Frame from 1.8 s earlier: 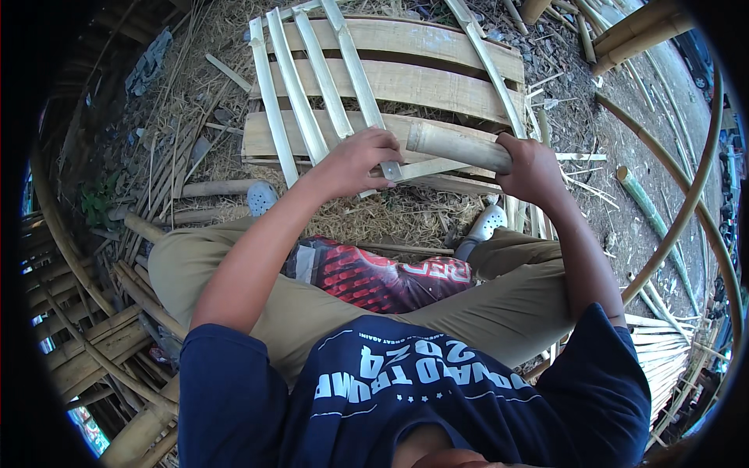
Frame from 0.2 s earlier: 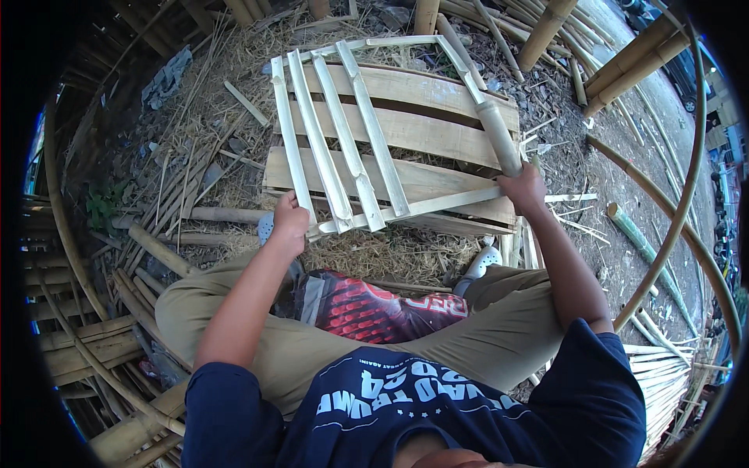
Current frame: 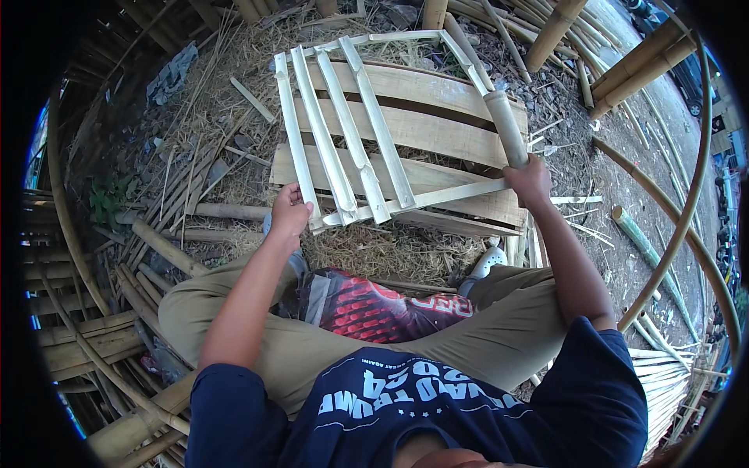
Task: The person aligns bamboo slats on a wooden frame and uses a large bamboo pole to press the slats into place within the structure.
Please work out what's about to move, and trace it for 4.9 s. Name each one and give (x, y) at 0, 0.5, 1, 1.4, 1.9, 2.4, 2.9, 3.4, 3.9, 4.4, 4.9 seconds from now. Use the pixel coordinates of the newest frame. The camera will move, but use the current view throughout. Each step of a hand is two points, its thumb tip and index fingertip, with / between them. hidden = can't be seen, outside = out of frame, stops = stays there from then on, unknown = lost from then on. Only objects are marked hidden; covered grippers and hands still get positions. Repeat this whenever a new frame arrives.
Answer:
short thick bamboo pole: (509, 132) (510, 123) (503, 133) (466, 128) (438, 157) (439, 167) (445, 182) (457, 180) (458, 172) (459, 166) (446, 183)
bamboo slat frame: (389, 116) (389, 106) (390, 106) (388, 103) (395, 100) (396, 101) (390, 105) stops
left hand: (308, 205)/(302, 184) (315, 186)/(310, 166) (321, 171)/(321, 148) (373, 196)/(373, 156) (376, 214)/(388, 162) (378, 218)/(399, 180) (363, 213)/(392, 184) (375, 173)/(402, 156) (373, 154)/(399, 143) (373, 145)/(393, 146) (375, 140)/(398, 138)
right hand: (506, 170)/(520, 163) (506, 159)/(521, 154) (503, 168)/(516, 161) (476, 171)/(490, 164) (448, 195)/(456, 185) (460, 199)/(465, 185) (485, 196)/(480, 178) (493, 193)/(488, 176) (493, 187)/(490, 170) (494, 181)/(489, 165) (482, 194)/(475, 175)

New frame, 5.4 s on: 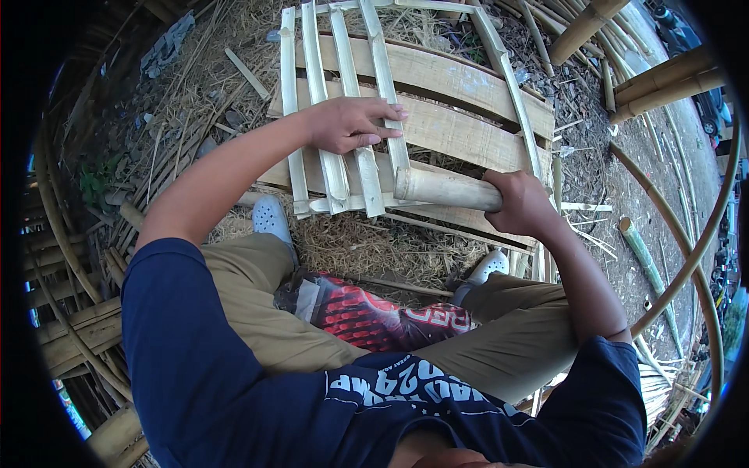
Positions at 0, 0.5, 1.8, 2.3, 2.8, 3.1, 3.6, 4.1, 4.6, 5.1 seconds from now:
right hand: (493, 209)/(486, 185) (488, 208)/(483, 185) (488, 218)/(487, 198) (489, 217)/(489, 196) (490, 218)/(492, 191) (485, 224)/(486, 199) (486, 224)/(485, 200) (489, 223)/(489, 199) (488, 226)/(490, 198) (483, 229)/(486, 204)

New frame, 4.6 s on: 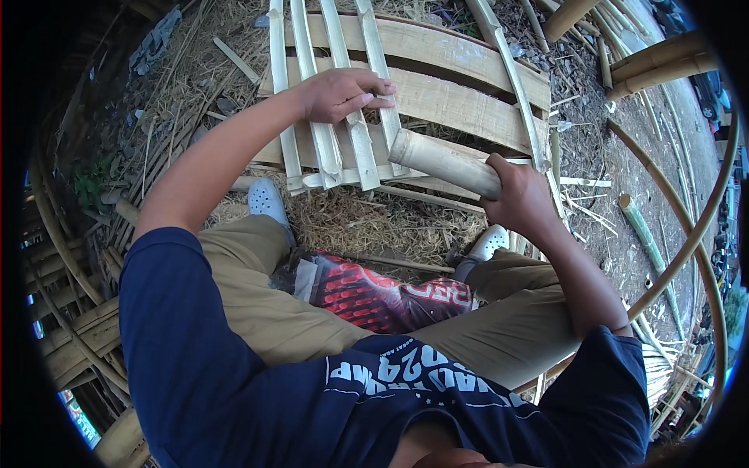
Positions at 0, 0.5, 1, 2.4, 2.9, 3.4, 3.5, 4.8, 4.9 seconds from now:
short thick bamboo pole: (451, 166) (446, 172) (444, 175) (452, 170) (444, 166) (452, 165) (453, 162) (442, 180) (442, 177)
right hand: (487, 196)/(488, 167) (483, 199)/(485, 174) (483, 195)/(489, 170) (485, 195)/(485, 166) (475, 197)/(481, 164) (482, 199)/(487, 167) (481, 196)/(487, 163) (472, 210)/(478, 178) (472, 209)/(480, 181)

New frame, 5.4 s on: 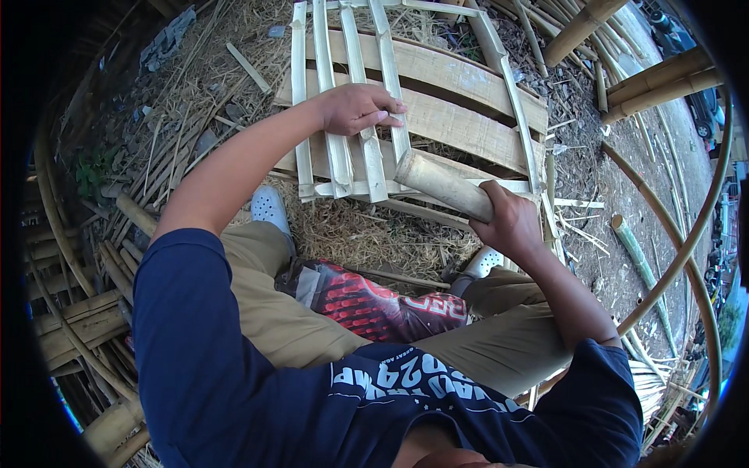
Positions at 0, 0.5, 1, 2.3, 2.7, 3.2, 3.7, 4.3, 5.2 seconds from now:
right hand: (474, 222)/(482, 193) (473, 219)/(483, 192) (466, 230)/(477, 199) (465, 230)/(479, 200) (470, 221)/(484, 199) (468, 228)/(478, 205) (470, 223)/(484, 201) (462, 232)/(473, 206) (468, 224)/(483, 200)

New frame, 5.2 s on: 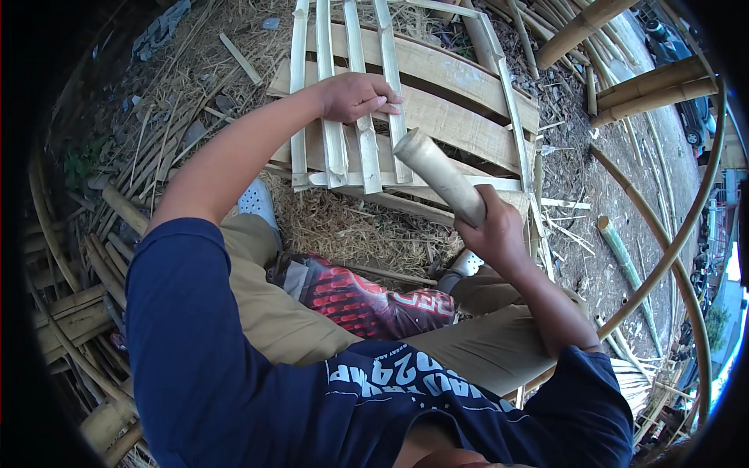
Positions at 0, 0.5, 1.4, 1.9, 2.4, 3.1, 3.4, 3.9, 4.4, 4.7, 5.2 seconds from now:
short thick bamboo pole: (446, 180) (436, 184) (439, 187) (435, 182) (434, 190) (433, 188) (458, 172) (445, 189) (425, 209) (482, 155) (486, 139)
bamboo slat frame: (403, 82) (403, 78) (401, 85) (403, 81) (403, 85) (403, 85) (399, 85) (403, 86) (402, 85) (411, 84) (424, 88)
left hand: (384, 99)/(396, 108) (385, 96)/(396, 108) (385, 91)/(395, 106) (389, 92)/(398, 103) (388, 89)/(395, 102) (386, 87)/(394, 100) (385, 86)/(394, 99) (386, 84)/(395, 99) (388, 88)/(397, 100) (396, 95)/(392, 97) (358, 218)/(383, 159)
right hand: (459, 219)/(474, 195) (448, 223)/(462, 199) (452, 225)/(463, 204) (447, 226)/(461, 206) (447, 228)/(460, 203) (446, 226)/(460, 203) (455, 218)/(472, 200) (452, 227)/(467, 206) (438, 239)/(452, 217) (481, 200)/(498, 184) (481, 182)/(497, 173)

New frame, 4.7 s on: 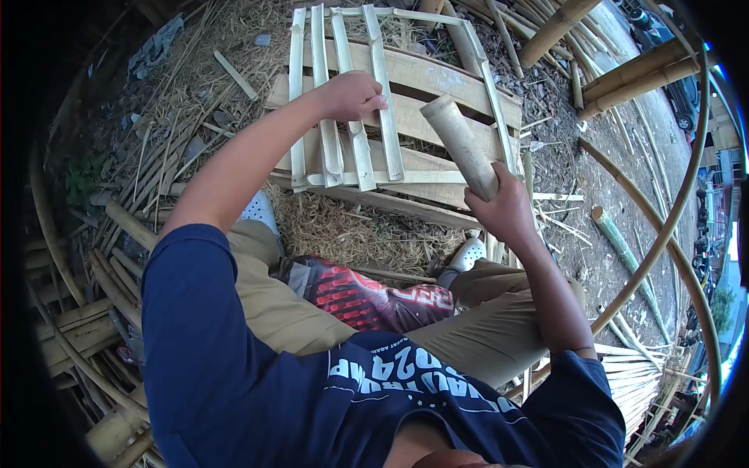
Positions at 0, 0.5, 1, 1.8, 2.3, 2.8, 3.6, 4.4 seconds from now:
short thick bamboo pole: (465, 150) (469, 135) (453, 120) (445, 120) (473, 131) (480, 158) (503, 147) (495, 152)
bamboo slat frame: (394, 90) (406, 93) (395, 89) (391, 90) (399, 89) (398, 88) (390, 121) (380, 131)
left hand: (382, 101)/(379, 103) (353, 215)/(373, 160) (322, 156)/(306, 135) (303, 134)/(278, 125) (306, 135)/(294, 138) (295, 124)/(312, 131) (380, 243)/(383, 250) (250, 143)/(240, 128)
right hand: (467, 192)/(483, 176) (466, 175)/(482, 167) (454, 152)/(469, 137) (447, 151)/(465, 142) (463, 155)/(478, 147) (462, 164)/(466, 165) (482, 161)/(491, 157) (482, 166)/(493, 167)

